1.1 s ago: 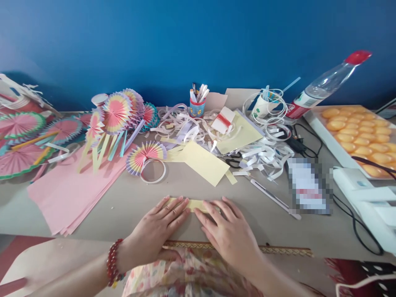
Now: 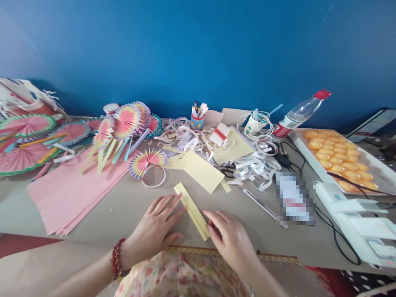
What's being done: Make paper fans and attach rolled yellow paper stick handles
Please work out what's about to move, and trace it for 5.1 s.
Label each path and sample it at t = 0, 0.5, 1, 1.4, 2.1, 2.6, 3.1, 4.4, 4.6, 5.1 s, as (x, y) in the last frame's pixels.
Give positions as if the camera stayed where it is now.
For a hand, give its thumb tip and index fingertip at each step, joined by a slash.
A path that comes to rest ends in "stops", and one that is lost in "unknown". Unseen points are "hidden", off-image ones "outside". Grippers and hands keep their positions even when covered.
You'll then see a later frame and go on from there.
narrow folded yellow paper strip: (192, 211) (187, 220) (190, 216) (192, 216) (194, 214) (196, 215) (197, 215) (192, 214) stops
left hand: (182, 234)/(186, 208) (183, 229)/(193, 213) (184, 226)/(185, 221) (181, 217)/(182, 222) (179, 213)/(179, 218) stops
right hand: (214, 222)/(203, 214) (209, 216)/(197, 210) (203, 217)/(200, 221) (206, 221)/(204, 226) (213, 214)/(214, 220) (215, 215)/(215, 219) (215, 216)/(215, 216) (208, 219)/(196, 217) stops

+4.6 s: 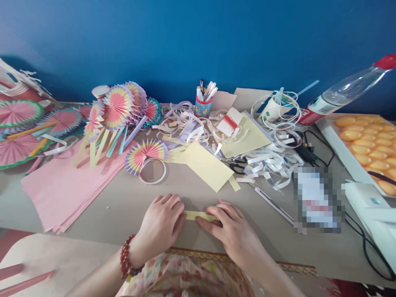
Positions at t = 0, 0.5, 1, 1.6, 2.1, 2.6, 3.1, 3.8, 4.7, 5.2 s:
narrow folded yellow paper strip: (194, 215) (194, 215) (186, 215) (183, 214) (183, 214) (182, 215) (182, 215) (192, 214) stops
left hand: (180, 211)/(179, 219) (181, 211)/(180, 219) (167, 210)/(165, 215) (166, 210)/(161, 216) (164, 210)/(159, 212) (156, 217)/(169, 200) (167, 259)/(169, 211) (189, 280)/(196, 216) (191, 257)/(195, 215) (177, 214)/(177, 218)
right hand: (212, 222)/(198, 219) (213, 224)/(198, 220) (209, 225)/(196, 221) (209, 225)/(196, 220) (210, 225)/(196, 220) (210, 226)/(196, 220) (211, 225)/(196, 222) (209, 228)/(195, 221) (207, 220)/(204, 222) (210, 215)/(209, 221)

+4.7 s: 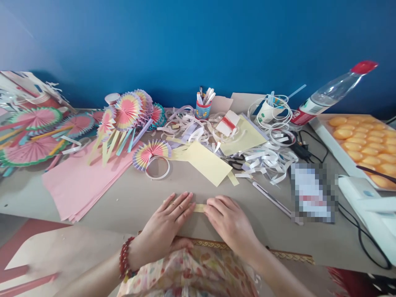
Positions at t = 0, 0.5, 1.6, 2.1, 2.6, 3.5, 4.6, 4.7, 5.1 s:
narrow folded yellow paper strip: (197, 208) (195, 207) (192, 207) (190, 207) (190, 208) (193, 206) (198, 209) (198, 205) (200, 196)
left hand: (193, 244)/(197, 206) (180, 205)/(180, 209) (166, 201)/(165, 205) (162, 202)/(166, 194) (205, 252)/(207, 204) (179, 239)/(181, 202) (181, 207)/(180, 211) (185, 206)/(182, 208) (193, 199)/(188, 203)
right hand: (208, 210)/(205, 213) (211, 206)/(210, 212) (214, 202)/(215, 207) (215, 201)/(215, 206) (218, 203)/(216, 207) (217, 217)/(207, 201) (222, 213)/(216, 217) (220, 210)/(216, 215) (210, 198)/(211, 207)

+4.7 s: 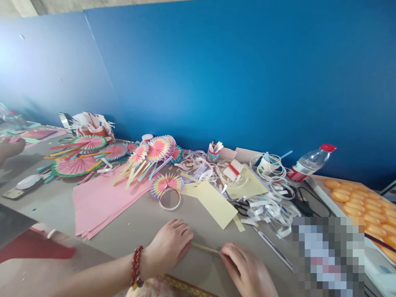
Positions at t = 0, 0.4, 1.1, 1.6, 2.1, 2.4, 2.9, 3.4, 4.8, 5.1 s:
narrow folded yellow paper strip: (204, 247) (207, 235) (176, 201) (158, 212) stops
yellow paper sheet: (216, 203) (216, 203) (215, 204) (212, 236) (210, 252) (209, 251) (207, 251) (208, 251) stops
left hand: (192, 242)/(189, 245) (201, 234)/(196, 240) (156, 208)/(157, 210) (188, 231)/(198, 228) (192, 251)/(192, 259) (192, 239)/(195, 233) outside/(215, 262) outside/(212, 256) outside/(211, 258) outside/(211, 257)
right hand: (227, 251)/(223, 258) (218, 236)/(218, 246) (233, 209)/(230, 200) (231, 230)/(224, 226) (231, 266)/(225, 273) (235, 256)/(227, 253) (235, 252)/(225, 249) (232, 251)/(225, 246) (233, 252)/(231, 239) (237, 254)/(235, 237)

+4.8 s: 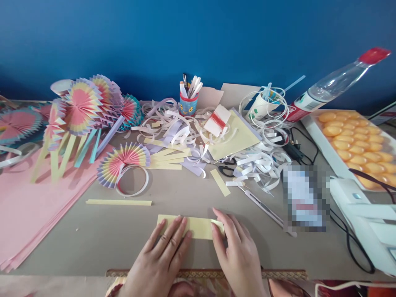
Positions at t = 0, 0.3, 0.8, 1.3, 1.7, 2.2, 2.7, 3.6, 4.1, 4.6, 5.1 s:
yellow paper sheet: (191, 228) (191, 228) (191, 227) (190, 229) (193, 235) (184, 191) (185, 191) (181, 189) (179, 186) stops
left hand: (193, 288)/(193, 234) (195, 286)/(192, 234) (192, 279)/(192, 233) (157, 280)/(160, 236) (162, 273)/(169, 237) (174, 199)/(175, 185) (172, 192)/(180, 183) (167, 198)/(167, 201) (163, 192)/(157, 197) (160, 195)/(165, 187) (179, 251)/(184, 202)
right hand: (217, 226)/(214, 211) (221, 229)/(219, 211) (226, 257)/(213, 235) (229, 261)/(217, 238) (221, 248)/(217, 224) (194, 193)/(189, 185) (194, 195)/(188, 187) (197, 204)/(199, 205) (199, 193)/(203, 198) (200, 190)/(203, 195) (200, 188)/(203, 194)

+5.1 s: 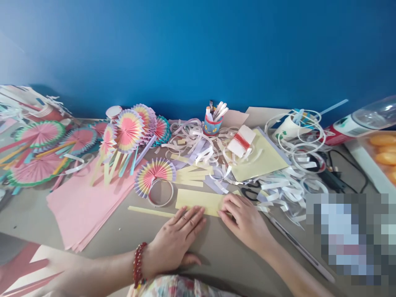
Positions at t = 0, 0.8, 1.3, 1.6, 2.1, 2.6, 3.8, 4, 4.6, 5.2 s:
yellow paper sheet: (202, 202) (202, 202) (202, 203) (202, 202) (201, 203) (202, 204) (204, 206) (207, 210) (201, 236) (211, 220)
left hand: (202, 268)/(206, 220) (202, 271)/(207, 222) (202, 272)/(208, 223) (201, 271)/(208, 223) (201, 278)/(208, 223) (200, 281)/(209, 224) (180, 265)/(185, 218) (181, 257)/(187, 218) (204, 221)/(208, 214) (197, 225)/(195, 227)
right hand: (222, 209)/(225, 215) (222, 209)/(225, 215) (222, 209)/(226, 215) (223, 209)/(226, 215) (224, 209)/(222, 211) (219, 228)/(212, 215) (246, 231)/(235, 218) (232, 217)/(225, 198) (223, 240)/(208, 235) (227, 231)/(221, 233)

